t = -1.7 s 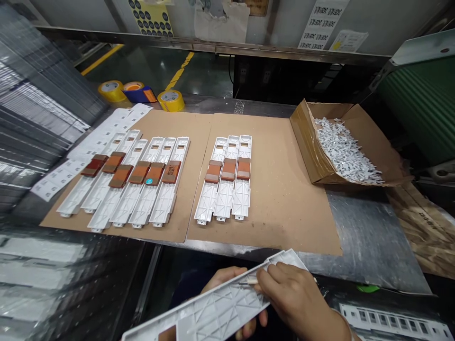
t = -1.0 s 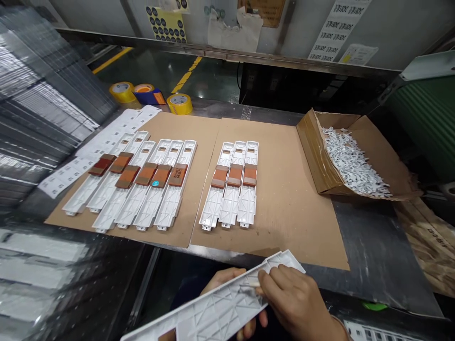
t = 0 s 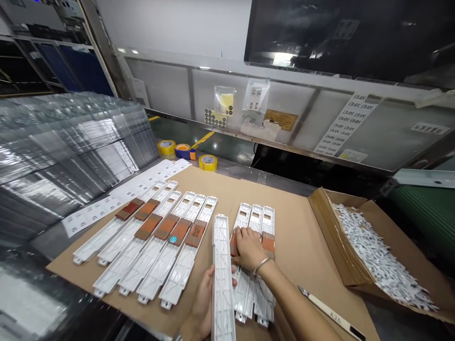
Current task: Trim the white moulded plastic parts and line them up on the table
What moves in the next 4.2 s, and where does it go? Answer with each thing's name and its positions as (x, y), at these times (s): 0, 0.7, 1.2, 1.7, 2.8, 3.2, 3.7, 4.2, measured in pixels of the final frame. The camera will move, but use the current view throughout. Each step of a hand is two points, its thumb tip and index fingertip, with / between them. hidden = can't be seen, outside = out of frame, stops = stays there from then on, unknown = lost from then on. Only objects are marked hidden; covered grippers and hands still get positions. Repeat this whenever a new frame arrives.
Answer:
long white ribbed plastic part: (223, 282) (223, 272) (195, 272) (249, 317) (236, 303) (232, 303) (234, 290) (211, 245)
orange taped block: (235, 242) (239, 239) (275, 268) (272, 317) (235, 339) (229, 335) (228, 321) (211, 242)
left hand: (219, 263)/(234, 268) (222, 266)/(234, 275) (192, 287)/(215, 258) outside/(232, 320) (217, 321)/(227, 299) outside/(238, 306) (229, 330)/(237, 303) (211, 270)/(204, 243)
right hand: (231, 252)/(236, 232) (234, 238)/(238, 237) (281, 291)/(260, 239) outside/(271, 274) outside/(242, 295) outside/(238, 296) (236, 272)/(237, 262) (229, 238)/(228, 235)

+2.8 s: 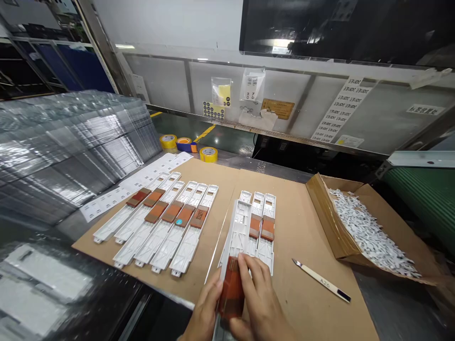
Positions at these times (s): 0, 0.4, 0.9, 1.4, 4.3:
long white ribbed plastic part: (234, 265) (230, 264) (232, 257) (213, 225) (217, 209)
orange taped block: (232, 289) (228, 288) (228, 280) (213, 223) hidden
long white ribbed plastic part: (229, 242) (229, 242) (229, 242) (229, 242) outside
left hand: (219, 280)/(228, 266) (227, 293)/(236, 270) (229, 286)/(236, 269) (214, 246)/(207, 224) outside
right hand: (245, 310)/(238, 257) (238, 312)/(235, 259) (235, 244)/(236, 237) (229, 218)/(228, 216) unknown

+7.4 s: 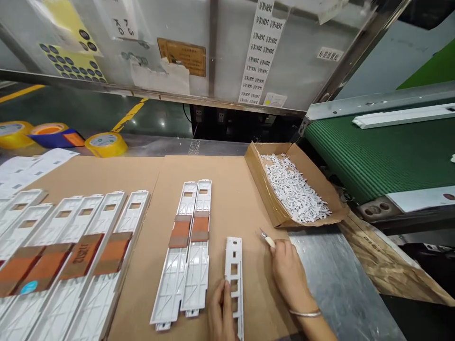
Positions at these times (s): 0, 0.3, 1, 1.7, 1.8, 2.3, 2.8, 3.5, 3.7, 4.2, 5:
craft knife with cream handle: (276, 249) (268, 256) (259, 257) (259, 251) (258, 251) (261, 250) (262, 250) (264, 246) (255, 248) (243, 246) (266, 245)
white plastic strip with square holes: (234, 289) (227, 280) (227, 268) (227, 268) (227, 267) (227, 268) (227, 268) (226, 270) (226, 269) (227, 270) (225, 273)
left hand: (235, 317)/(228, 283) (233, 310)/(239, 281) (243, 297)/(239, 275) (241, 297)/(239, 275) (241, 296)/(240, 275) (240, 292)/(240, 275) (241, 295)/(240, 275) (242, 298)/(240, 274) (240, 297)/(239, 274) (240, 299)/(240, 276) (242, 305)/(249, 288)
right hand: (273, 248)/(270, 248) (268, 258)/(260, 241) (244, 255)/(241, 249) (242, 249)/(241, 248) (243, 247)/(241, 247) (248, 249)/(242, 248) (250, 251)/(244, 248) (248, 246)/(246, 244) (244, 247)/(239, 243) (234, 245)/(234, 248) (255, 240)/(254, 242)

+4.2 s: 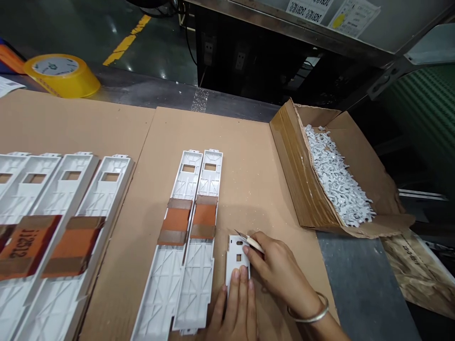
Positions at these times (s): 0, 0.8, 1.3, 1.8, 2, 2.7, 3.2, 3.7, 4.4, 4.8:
craft knife with cream handle: (260, 248) (297, 257) outside (342, 327) (303, 308) (298, 297) (297, 296) (301, 290) (301, 287) (299, 286)
white plastic strip with square holes: (238, 283) (237, 290) (238, 315) (265, 300) (247, 283) stops
left hand: (250, 312)/(251, 282) (254, 326)/(267, 308) outside outside/(263, 310) (234, 330)/(241, 300) (248, 320)/(247, 307) stops
right hand: (248, 246)/(247, 249) (282, 250)/(275, 246) outside/(414, 322) unknown

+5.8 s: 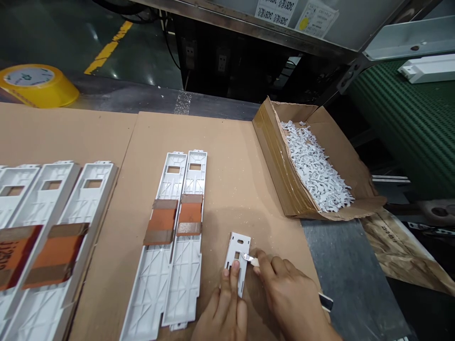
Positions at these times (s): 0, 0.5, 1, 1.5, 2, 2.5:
craft knife with cream handle: (286, 278) (285, 273) (281, 254) (289, 246) (281, 259) (282, 256)
right hand: (263, 267)/(258, 253) (265, 265)/(259, 252) (264, 252)/(261, 246) (268, 247)/(264, 239) (263, 257)/(257, 250) (263, 256)/(258, 247)

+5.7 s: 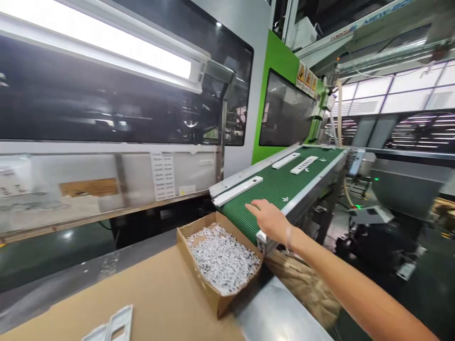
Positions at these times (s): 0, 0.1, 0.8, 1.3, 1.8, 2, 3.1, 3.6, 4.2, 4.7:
long white ribbed plastic part: (238, 190) (239, 189) (109, 277) outside outside outside outside outside hidden hidden
right hand: (256, 215)/(248, 208) (234, 190)/(233, 188) (86, 319)/(108, 271) outside unknown

